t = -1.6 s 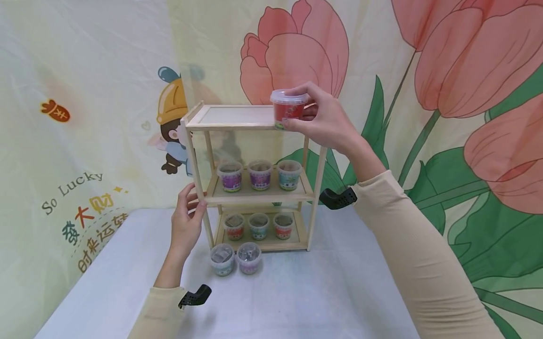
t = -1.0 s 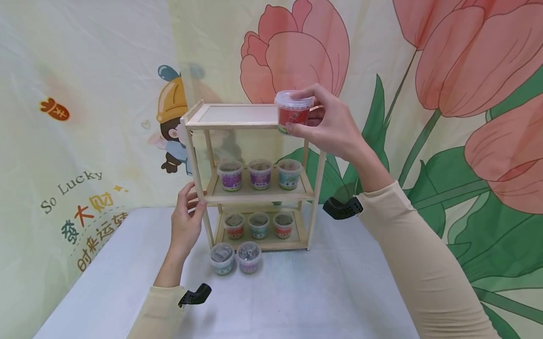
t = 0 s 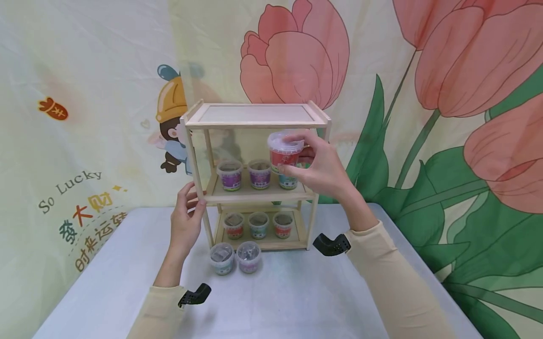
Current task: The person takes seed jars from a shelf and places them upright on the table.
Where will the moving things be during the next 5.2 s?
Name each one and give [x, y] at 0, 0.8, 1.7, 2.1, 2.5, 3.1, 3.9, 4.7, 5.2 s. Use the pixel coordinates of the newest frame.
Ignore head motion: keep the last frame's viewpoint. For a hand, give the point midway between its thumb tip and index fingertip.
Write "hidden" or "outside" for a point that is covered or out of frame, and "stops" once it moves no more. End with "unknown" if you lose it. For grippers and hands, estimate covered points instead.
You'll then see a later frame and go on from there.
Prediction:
red-label seed jar: [285, 152] [284, 177] [279, 208] [277, 223] [276, 232] [275, 241] [274, 248] [273, 253] [274, 254]
right hand: [282, 154] [280, 182] [275, 213] [272, 228] [272, 238] [271, 248] [270, 254] [270, 258] [270, 258]

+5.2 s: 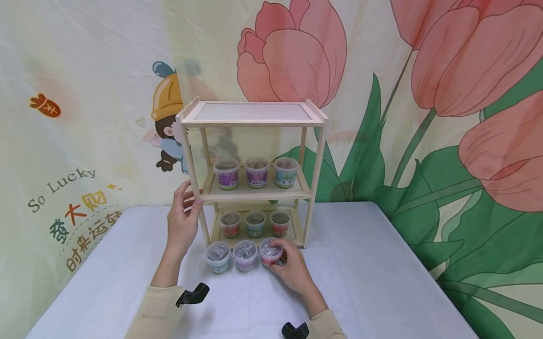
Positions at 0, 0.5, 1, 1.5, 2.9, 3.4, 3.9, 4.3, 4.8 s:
right hand: [267, 257] [268, 257] [273, 254] [272, 234] [228, 179] [223, 174] [220, 174] [219, 176] [217, 178]

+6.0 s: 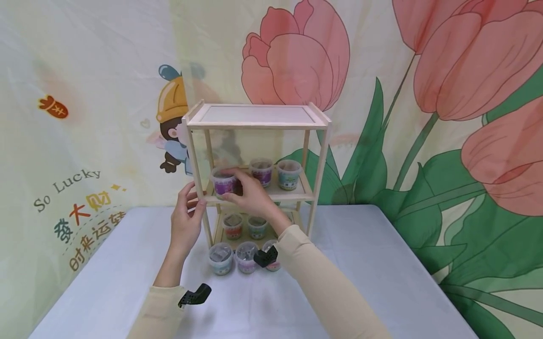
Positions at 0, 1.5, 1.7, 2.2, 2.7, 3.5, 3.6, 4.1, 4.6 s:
purple-label seed jar: [224, 183] [264, 190] [274, 191] [290, 198] [305, 216] [305, 239] [304, 240] [303, 245] [301, 251]
right hand: [219, 184] [258, 194] [269, 195] [284, 202] [300, 220] [300, 243] [298, 244] [297, 248] [295, 254]

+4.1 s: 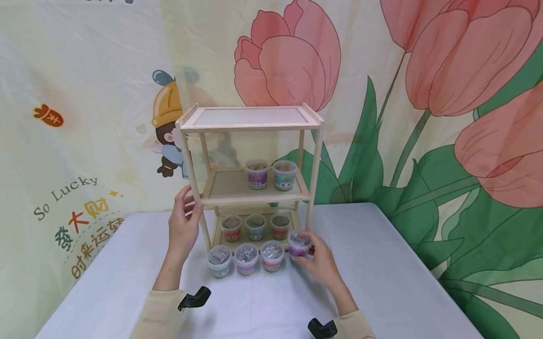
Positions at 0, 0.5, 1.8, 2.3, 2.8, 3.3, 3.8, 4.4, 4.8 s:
right hand: [295, 248] [293, 254] [298, 257] [292, 234] [273, 198] [258, 183] [251, 178] [246, 176] [245, 177]

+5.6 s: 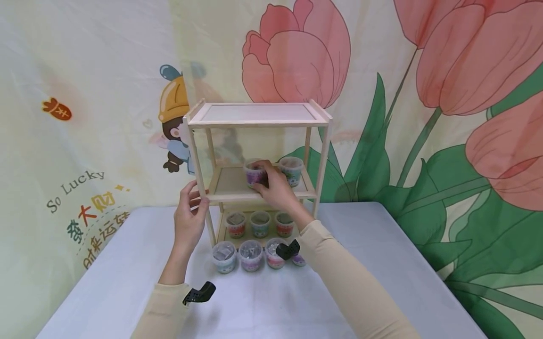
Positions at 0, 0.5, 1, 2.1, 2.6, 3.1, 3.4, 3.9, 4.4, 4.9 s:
purple-label seed jar: [255, 173] [253, 175] [260, 177] [294, 191] [313, 204] [326, 216] [330, 224] [330, 234] [330, 241] [329, 246]
right hand: [251, 174] [247, 175] [254, 177] [290, 196] [310, 208] [322, 221] [327, 229] [328, 237] [327, 245] [325, 250]

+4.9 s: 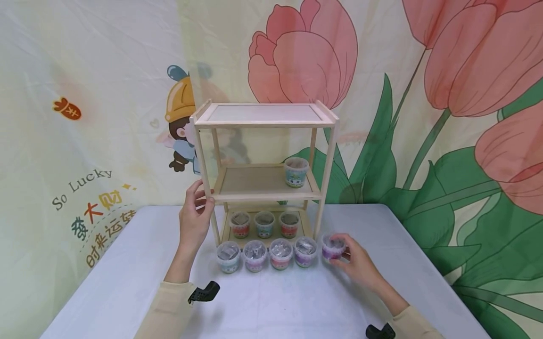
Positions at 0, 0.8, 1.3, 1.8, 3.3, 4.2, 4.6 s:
right hand: [330, 252] [328, 256] [328, 258] [332, 257] [294, 174] [289, 172] [286, 172]

